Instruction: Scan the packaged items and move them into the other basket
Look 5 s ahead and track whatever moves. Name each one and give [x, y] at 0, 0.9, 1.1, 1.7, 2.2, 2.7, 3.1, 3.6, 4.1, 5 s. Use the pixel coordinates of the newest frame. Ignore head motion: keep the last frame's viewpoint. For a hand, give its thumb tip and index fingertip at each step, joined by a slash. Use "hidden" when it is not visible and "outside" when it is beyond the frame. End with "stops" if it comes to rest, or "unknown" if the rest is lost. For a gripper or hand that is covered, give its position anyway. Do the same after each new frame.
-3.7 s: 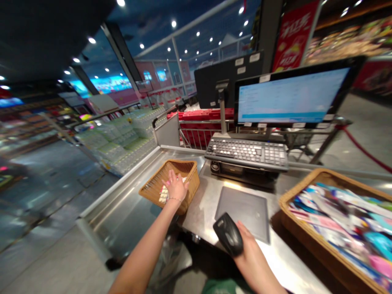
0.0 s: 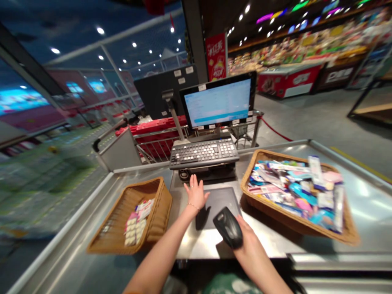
black handheld barcode scanner: [228, 227] [238, 226] [240, 225] [244, 223] [252, 223] [258, 222] [265, 222] [268, 221] [267, 221] [259, 221]
slim yellow packet: hidden hidden hidden hidden hidden [262, 200] [262, 200] [262, 200] [264, 198] [261, 184]
left hand: [208, 193]/[202, 181] [219, 193]/[214, 180] [223, 193]/[217, 179] unknown
right hand: [232, 236]/[224, 219] [240, 235]/[233, 217] [242, 234]/[235, 216] [246, 234]/[239, 215] [254, 236]/[248, 214] [264, 235]/[259, 214] [269, 232]/[266, 212] [270, 229]/[270, 212] [270, 231]/[269, 212] [265, 232]/[260, 212]

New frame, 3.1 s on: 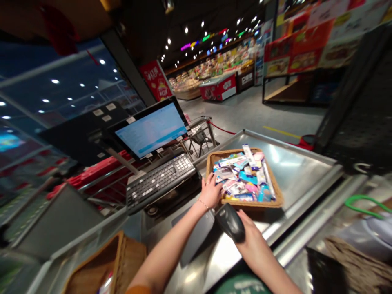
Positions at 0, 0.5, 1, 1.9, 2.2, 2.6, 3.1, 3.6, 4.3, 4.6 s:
black handheld barcode scanner: [230, 223] [232, 220] [232, 220] [227, 225] [224, 226] [220, 229] [217, 232] [213, 235] [205, 243] [204, 247]
slim yellow packet: [228, 199] [228, 199] [229, 197] [219, 187] [219, 185] [209, 190] [203, 195] [197, 199] [186, 208] [183, 212]
left hand: [222, 192]/[223, 185] [224, 195]/[228, 193] [220, 200]/[226, 197] [218, 194]/[216, 190] [214, 196]/[212, 192] [205, 201]/[202, 198] [199, 206]/[196, 204] [194, 210]/[192, 207] [183, 220]/[181, 218] [181, 224]/[178, 223]
right hand: [235, 232]/[229, 213] [236, 228]/[232, 210] [236, 229]/[231, 210] [233, 234]/[226, 215] [231, 237]/[222, 216] [227, 241]/[217, 221] [225, 245]/[210, 226] [221, 245]/[206, 229] [209, 253]/[199, 236] [207, 256]/[196, 242]

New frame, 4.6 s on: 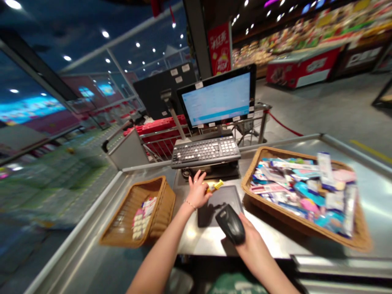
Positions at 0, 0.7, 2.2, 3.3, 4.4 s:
black handheld barcode scanner: [230, 225] [224, 229] [214, 236] [215, 236] [228, 230]
slim yellow packet: [215, 186] [206, 191] [179, 197] hidden hidden
left hand: [210, 195]/[208, 193] [202, 200]/[200, 198] [176, 206]/[174, 206] [154, 200]/[151, 197] [199, 193]/[197, 186]
right hand: [232, 233]/[224, 217] [229, 240]/[219, 223] [220, 243]/[210, 227] [220, 241]/[210, 228] [230, 241]/[221, 226]

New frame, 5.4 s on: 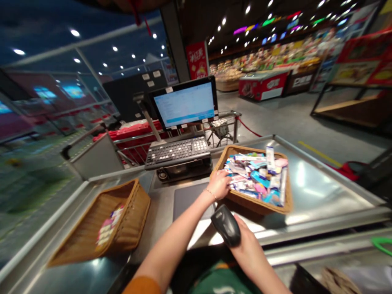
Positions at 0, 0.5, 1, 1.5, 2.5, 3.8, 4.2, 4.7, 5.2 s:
black handheld barcode scanner: [226, 225] [233, 228] [230, 228] [227, 225] [211, 230] [199, 236] [200, 236] [199, 237] [199, 240]
small blue packet: hidden hidden [243, 188] [213, 189] [186, 201] [175, 195] stops
left hand: [230, 188]/[233, 185] [246, 191]/[244, 188] [242, 191]/[243, 189] [204, 187]/[206, 185] [183, 205]/[182, 204] [170, 199]/[170, 199] stops
right hand: [230, 232]/[223, 216] [235, 236]/[229, 216] [234, 237]/[224, 218] [229, 234]/[221, 217] [210, 237]/[205, 228] [198, 245]/[194, 234] [199, 246]/[194, 235] [201, 246]/[193, 236] [207, 249]/[197, 240]

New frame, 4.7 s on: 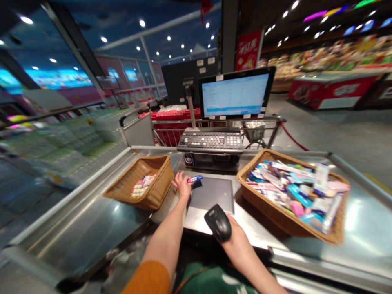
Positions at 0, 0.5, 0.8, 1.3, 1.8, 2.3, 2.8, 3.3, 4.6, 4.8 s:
black handheld barcode scanner: [218, 223] [216, 225] [216, 225] [214, 229] [210, 217] [208, 218] [208, 216] [208, 216] [203, 215] [203, 215]
small blue packet: [195, 179] [196, 180] [196, 179] [195, 180] [195, 180] [193, 180] [193, 179] [193, 178] [188, 171] [186, 170]
left hand: [189, 181]/[191, 181] [190, 182]/[191, 181] [190, 182]/[191, 181] [189, 183]/[191, 181] [188, 183]/[190, 181] [186, 183]/[189, 182] [186, 182]/[188, 180] [185, 180]/[188, 179] [180, 174]/[182, 173] [179, 174]/[181, 172]
right hand: [218, 230]/[211, 219] [222, 236]/[214, 225] [224, 238]/[213, 226] [232, 251]/[218, 227] [226, 236]/[215, 216] [223, 237]/[212, 214] [224, 235]/[212, 213] [222, 234]/[208, 213] [220, 232]/[204, 211] [219, 232]/[204, 211]

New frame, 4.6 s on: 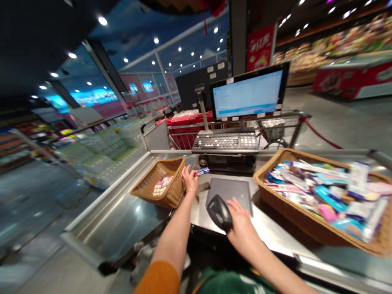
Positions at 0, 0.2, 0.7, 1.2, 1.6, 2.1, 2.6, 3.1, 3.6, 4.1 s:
small blue packet: [203, 171] [201, 171] [199, 171] [195, 169] [193, 169] [188, 168] [186, 166] [180, 164] hidden hidden
left hand: [196, 175]/[198, 174] [195, 174]/[196, 173] [192, 174]/[194, 173] [188, 172]/[190, 171] [186, 173]/[188, 171] [181, 172]/[183, 170] [179, 171]/[180, 168] [177, 170]/[176, 168] [176, 171]/[175, 166] [181, 171]/[181, 166]

